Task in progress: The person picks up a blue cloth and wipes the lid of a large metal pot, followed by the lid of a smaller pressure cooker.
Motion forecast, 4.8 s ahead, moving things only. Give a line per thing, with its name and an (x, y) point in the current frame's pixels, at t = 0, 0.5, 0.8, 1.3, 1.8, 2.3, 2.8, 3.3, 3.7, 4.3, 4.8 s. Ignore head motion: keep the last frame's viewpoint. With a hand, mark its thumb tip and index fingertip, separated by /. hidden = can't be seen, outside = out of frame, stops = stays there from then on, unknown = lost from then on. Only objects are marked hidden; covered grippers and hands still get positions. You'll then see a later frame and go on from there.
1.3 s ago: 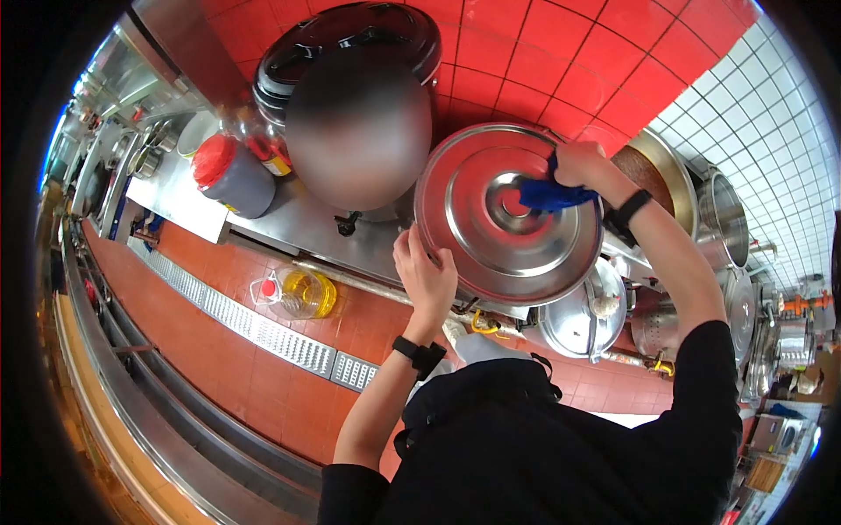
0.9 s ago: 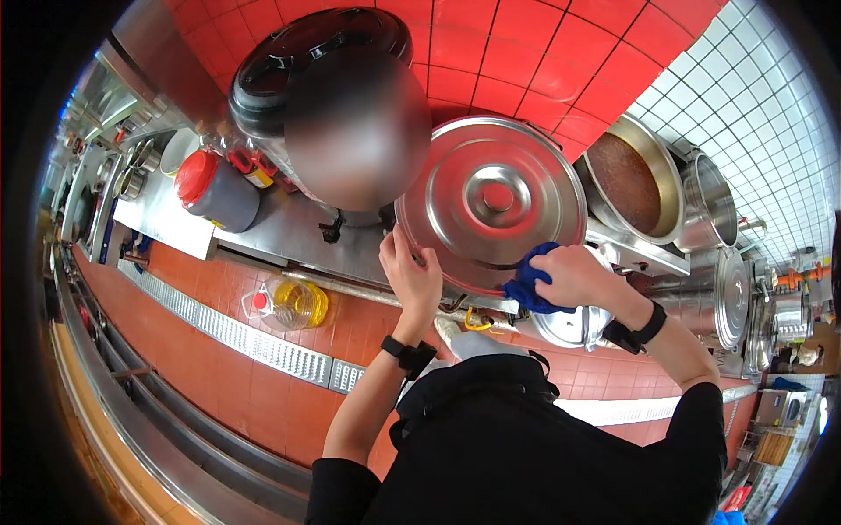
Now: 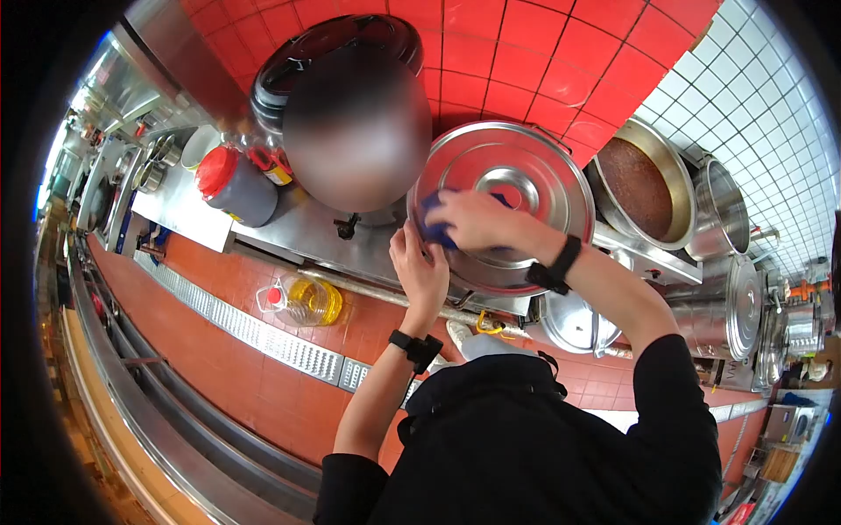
blue cloth: (444, 220) (445, 240) (447, 242) (452, 264) (575, 224) (516, 271) (517, 266) (544, 157) (491, 175) (551, 170) (448, 162)
left hand: (429, 244)/(408, 219) (399, 217)/(412, 213) (401, 200)/(409, 198) (419, 199)/(420, 200) (418, 202)/(409, 185) stops
right hand: (450, 232)/(432, 224) (418, 218)/(410, 201) (423, 229)/(410, 204) (450, 267)/(433, 234) (594, 244)/(575, 234) (520, 291)/(492, 275) (513, 291)/(498, 276) (539, 155)/(527, 137) (447, 202)/(435, 185) (540, 164)/(538, 142) (436, 198)/(415, 192)

